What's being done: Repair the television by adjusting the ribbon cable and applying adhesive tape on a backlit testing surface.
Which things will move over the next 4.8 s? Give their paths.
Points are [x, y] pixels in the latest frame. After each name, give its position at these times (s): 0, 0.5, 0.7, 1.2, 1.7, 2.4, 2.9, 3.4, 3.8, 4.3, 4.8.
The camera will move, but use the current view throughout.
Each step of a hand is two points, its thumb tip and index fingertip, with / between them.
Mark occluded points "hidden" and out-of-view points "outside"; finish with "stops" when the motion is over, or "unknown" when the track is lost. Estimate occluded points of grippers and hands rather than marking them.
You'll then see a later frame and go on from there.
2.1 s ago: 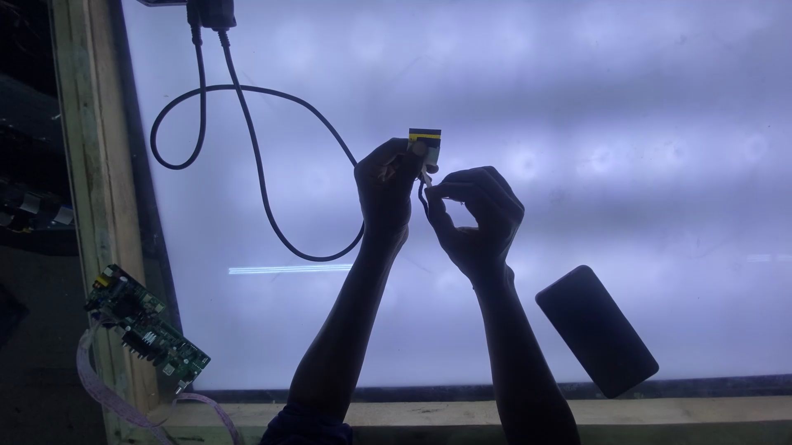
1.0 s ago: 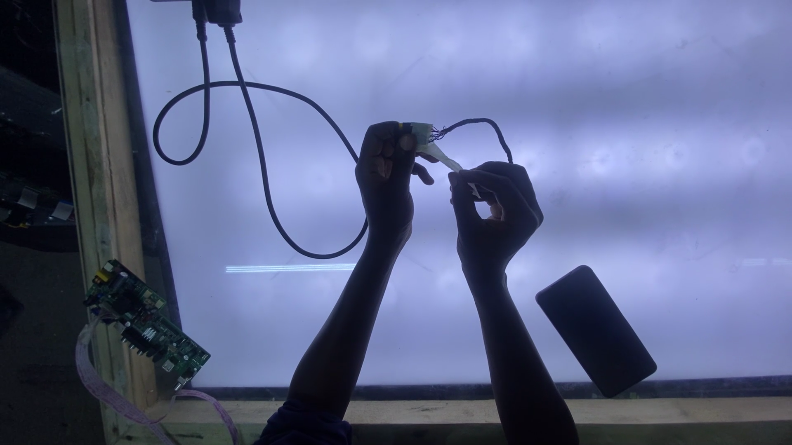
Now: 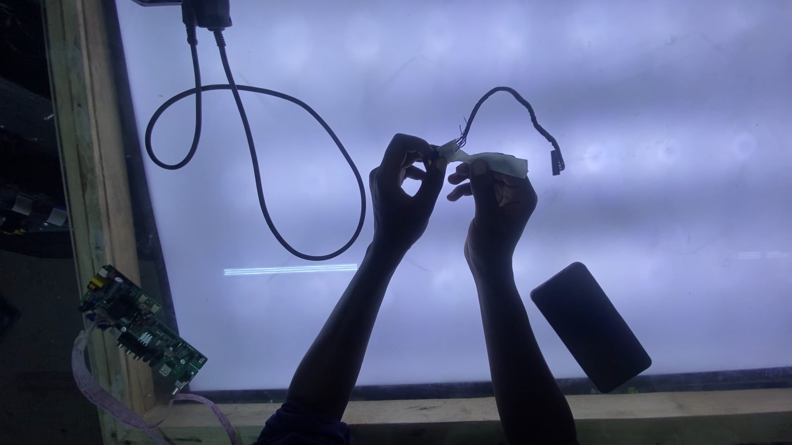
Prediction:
small connector board with black cable: [445, 151] [445, 174] [440, 171] [433, 174] [428, 174] [432, 177] [443, 202] [439, 190] stops
strip of white masking tape: [494, 162] [491, 171] [490, 169] [483, 175] [477, 181] [490, 171] [489, 164] [478, 150] [482, 155] [474, 153] [483, 150]
left hand: [443, 159]/[433, 156] [450, 166]/[462, 169] [452, 165]/[459, 172] [450, 169]/[449, 173] [445, 166]/[441, 173] [450, 171]/[450, 176] [457, 190]/[455, 187] [451, 174]/[447, 175] [449, 175]/[447, 178] [445, 170]/[444, 173] [454, 172]/[451, 170]
right hand: [479, 159]/[469, 166] [468, 165]/[460, 177] [467, 165]/[461, 186] [456, 174]/[454, 190] [451, 179]/[449, 187] [464, 173]/[461, 185] [465, 173]/[466, 187] [454, 174]/[457, 173] [459, 174]/[460, 179] stops

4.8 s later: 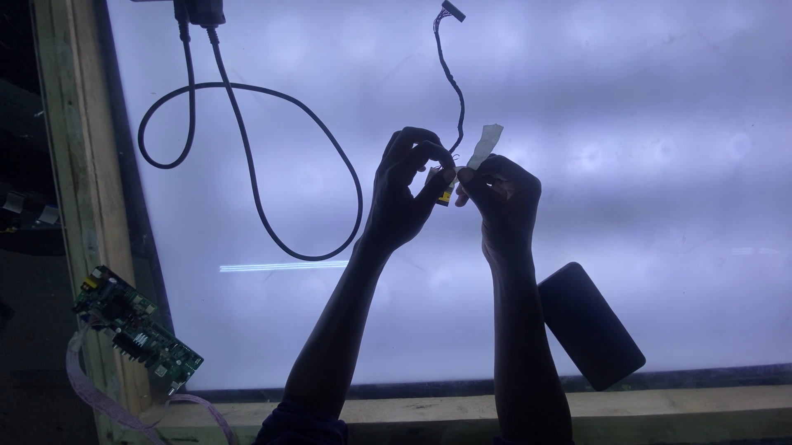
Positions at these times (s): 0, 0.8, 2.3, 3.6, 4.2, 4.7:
small connector board with black cable: [442, 187] [444, 182] [464, 196] [450, 138] [453, 145] [473, 157]
strip of white masking tape: [484, 147] [495, 152] [493, 174] [460, 189] [464, 203] [442, 159]
left hand: [455, 169]/[452, 168] [455, 170]/[459, 158] [459, 174]/[479, 164] [435, 155]/[436, 139] [438, 159]/[444, 150] [448, 180]/[454, 147]
right hand: [461, 170]/[463, 177] [467, 169]/[464, 170] [508, 165]/[491, 149] [496, 166]/[461, 172] [462, 174]/[458, 171] [480, 161]/[477, 163]

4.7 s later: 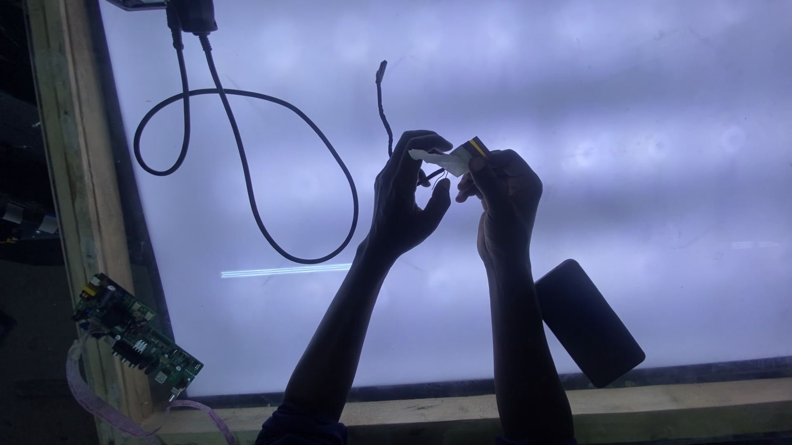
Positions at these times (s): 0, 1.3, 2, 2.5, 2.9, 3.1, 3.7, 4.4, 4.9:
small connector board with black cable: [467, 156] [465, 166] [464, 163] [437, 166] [438, 171] [437, 171] [425, 156] [415, 148] [387, 141]
strip of white masking tape: [436, 158] [410, 145] [447, 148] [468, 160] [473, 179] [472, 184] [454, 178] [444, 176] [425, 191]
left hand: [443, 179]/[447, 146] [383, 138]/[396, 127] [453, 170]/[449, 162] [426, 158]/[432, 151] [434, 161]/[445, 160] [436, 158]/[453, 150] [417, 143]/[421, 139] [405, 140]/[408, 141] [372, 135]/[380, 132]
right hand: [473, 159]/[471, 162] [475, 169]/[469, 168] [471, 171]/[470, 171] [481, 174]/[486, 157] [445, 167]/[447, 166] [445, 169]/[451, 172] [454, 174]/[459, 181] [458, 183]/[458, 191] [456, 203]/[440, 200]

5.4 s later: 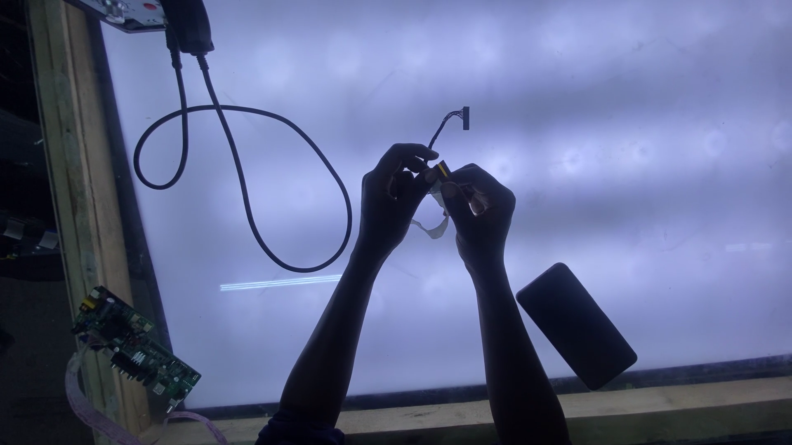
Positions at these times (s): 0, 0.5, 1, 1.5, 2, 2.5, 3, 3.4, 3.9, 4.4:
small connector board with black cable: [437, 177] [471, 174] [465, 173] [459, 176] [464, 175] [455, 176] [461, 172] [459, 172] [455, 176] [453, 183]
strip of white masking tape: [438, 224] [461, 199] [443, 206] [429, 216] [415, 180] [415, 128] [424, 142] [426, 173] [421, 186] [409, 182]
left hand: [435, 171]/[431, 157] [465, 217]/[463, 190] [458, 206]/[458, 193] [412, 180]/[419, 177] [400, 176]/[390, 158] [412, 166]/[377, 117] [417, 160]/[420, 170] [441, 179]/[446, 154] [432, 177]/[422, 181] [409, 169]/[398, 173]
right hand: [444, 178]/[439, 180] [483, 165]/[465, 178] [470, 164]/[456, 177] [464, 168]/[453, 180] [471, 166]/[458, 177] [461, 172]/[449, 188] [471, 169]/[458, 188] [466, 170]/[456, 191] [458, 172]/[455, 187] [453, 181]/[454, 193]

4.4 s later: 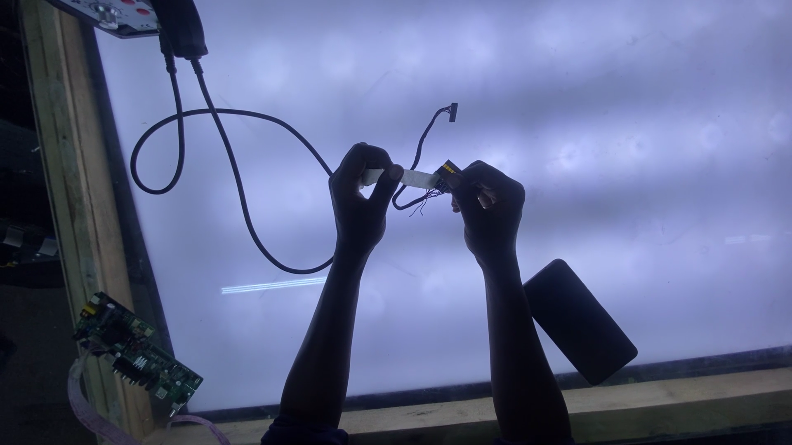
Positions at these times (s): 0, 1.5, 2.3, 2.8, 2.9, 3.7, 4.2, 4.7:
small connector board with black cable: [447, 177] [458, 176] [459, 188] [455, 191] [455, 192] [450, 198] stops
strip of white masking tape: [402, 177] [422, 182] [412, 187] [408, 187] [409, 188] [407, 194] stops
left hand: [401, 163]/[391, 168] [444, 190]/[427, 166] [439, 188]/[443, 190] [436, 191]/[438, 193] [437, 192]/[439, 194] [433, 197]/[436, 201] stops
right hand: [447, 174]/[447, 186] [464, 166]/[468, 170] [482, 179]/[482, 187] [480, 183]/[487, 189] [478, 183]/[483, 188] [473, 188]/[475, 200] stops

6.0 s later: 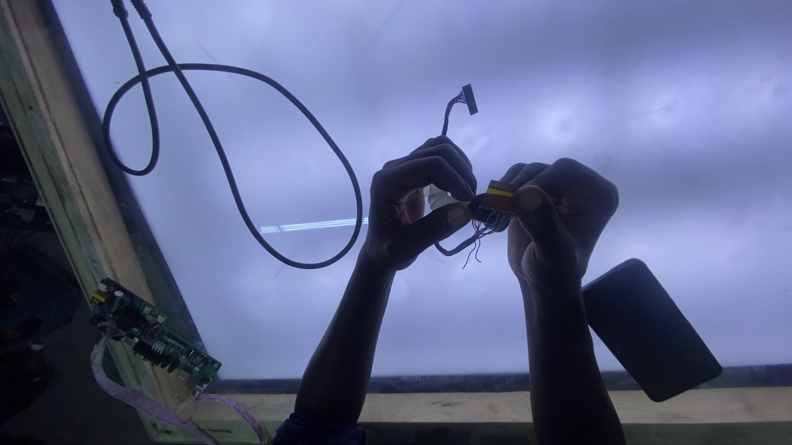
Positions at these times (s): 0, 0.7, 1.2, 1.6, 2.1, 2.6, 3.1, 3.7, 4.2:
small connector board with black cable: [495, 201] [493, 188] [487, 188] [465, 165] stops
strip of white masking tape: [439, 198] [439, 186] [435, 187] [434, 216] stops
left hand: [470, 208]/[473, 208] [461, 197]/[469, 185] [470, 190]/[471, 186] [443, 166]/[445, 166] stops
right hand: [526, 189]/[524, 201] [516, 173]/[522, 191] [504, 182]/[506, 191] [509, 170]/[484, 172] [464, 182]/[470, 177] [467, 181]/[471, 181] [469, 183]/[474, 186] stops

